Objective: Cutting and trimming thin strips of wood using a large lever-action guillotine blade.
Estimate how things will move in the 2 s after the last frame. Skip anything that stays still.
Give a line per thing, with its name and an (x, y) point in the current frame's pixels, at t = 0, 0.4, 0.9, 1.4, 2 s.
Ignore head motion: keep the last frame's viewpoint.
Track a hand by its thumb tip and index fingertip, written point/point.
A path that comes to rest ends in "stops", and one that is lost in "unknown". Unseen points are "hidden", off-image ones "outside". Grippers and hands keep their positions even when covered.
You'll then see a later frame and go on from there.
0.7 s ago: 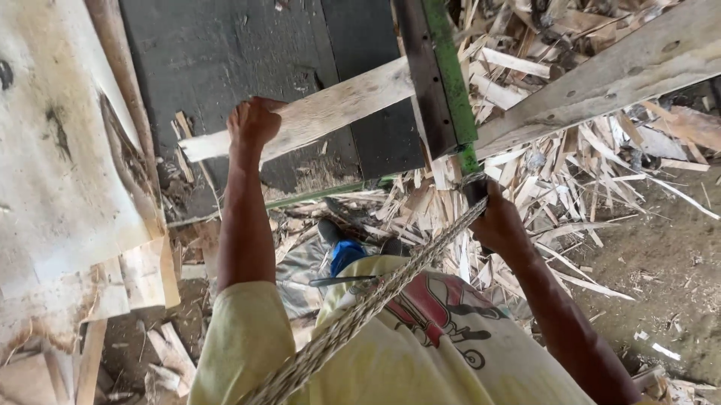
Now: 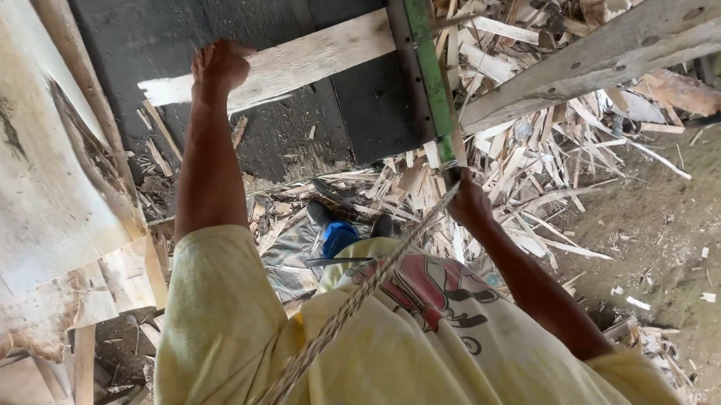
thin pale wood strip: (276, 68) (258, 83) (297, 83) (319, 90) (311, 76)
green guillotine lever blade: (426, 73) (430, 73) (456, 74) (461, 70) (439, 59)
left hand: (231, 72)/(248, 55) (218, 126)/(227, 109) (298, 94)/(305, 93) (340, 93)/(340, 95) (345, 87)/(344, 86)
right hand: (459, 202)/(467, 174) (463, 217)/(485, 179) (474, 226)/(497, 196) (495, 230)/(503, 204) (461, 210)/(473, 197)

